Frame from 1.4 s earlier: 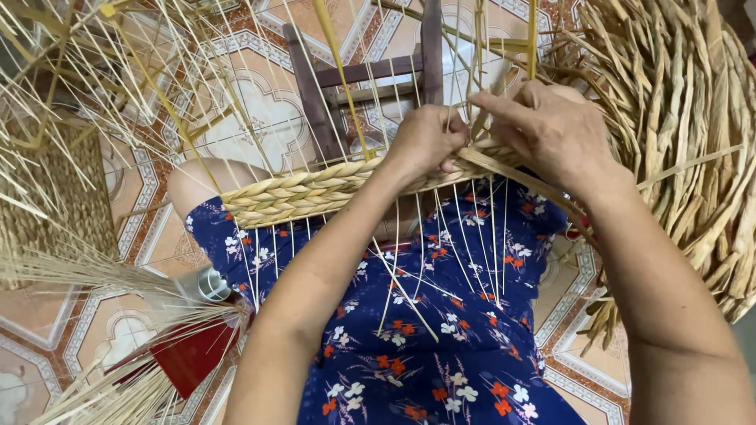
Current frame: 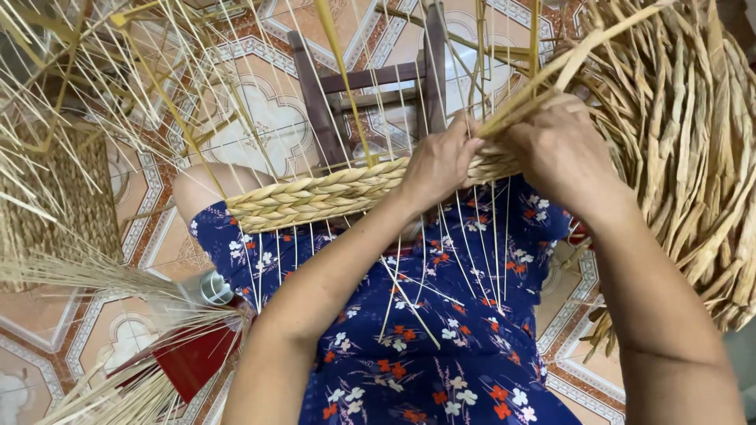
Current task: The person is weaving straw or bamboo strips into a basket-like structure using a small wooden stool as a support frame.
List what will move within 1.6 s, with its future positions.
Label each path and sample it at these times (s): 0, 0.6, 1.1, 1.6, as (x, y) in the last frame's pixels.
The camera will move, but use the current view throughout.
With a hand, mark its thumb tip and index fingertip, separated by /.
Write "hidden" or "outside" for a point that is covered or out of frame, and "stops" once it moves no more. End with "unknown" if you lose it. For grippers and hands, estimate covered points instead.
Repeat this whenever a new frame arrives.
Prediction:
long dried straw weaving strands: (555, 77) (568, 84) (538, 119) (531, 142)
thin pale bamboo spoke: hidden (597, 126) (577, 129) hidden
left hand: (479, 137)/(471, 134) (488, 126)/(481, 131) (498, 130)/(493, 129) (493, 120)/(497, 129)
right hand: (508, 137)/(503, 135) (584, 122)/(564, 132) (567, 127)/(548, 127) (537, 150)/(543, 147)

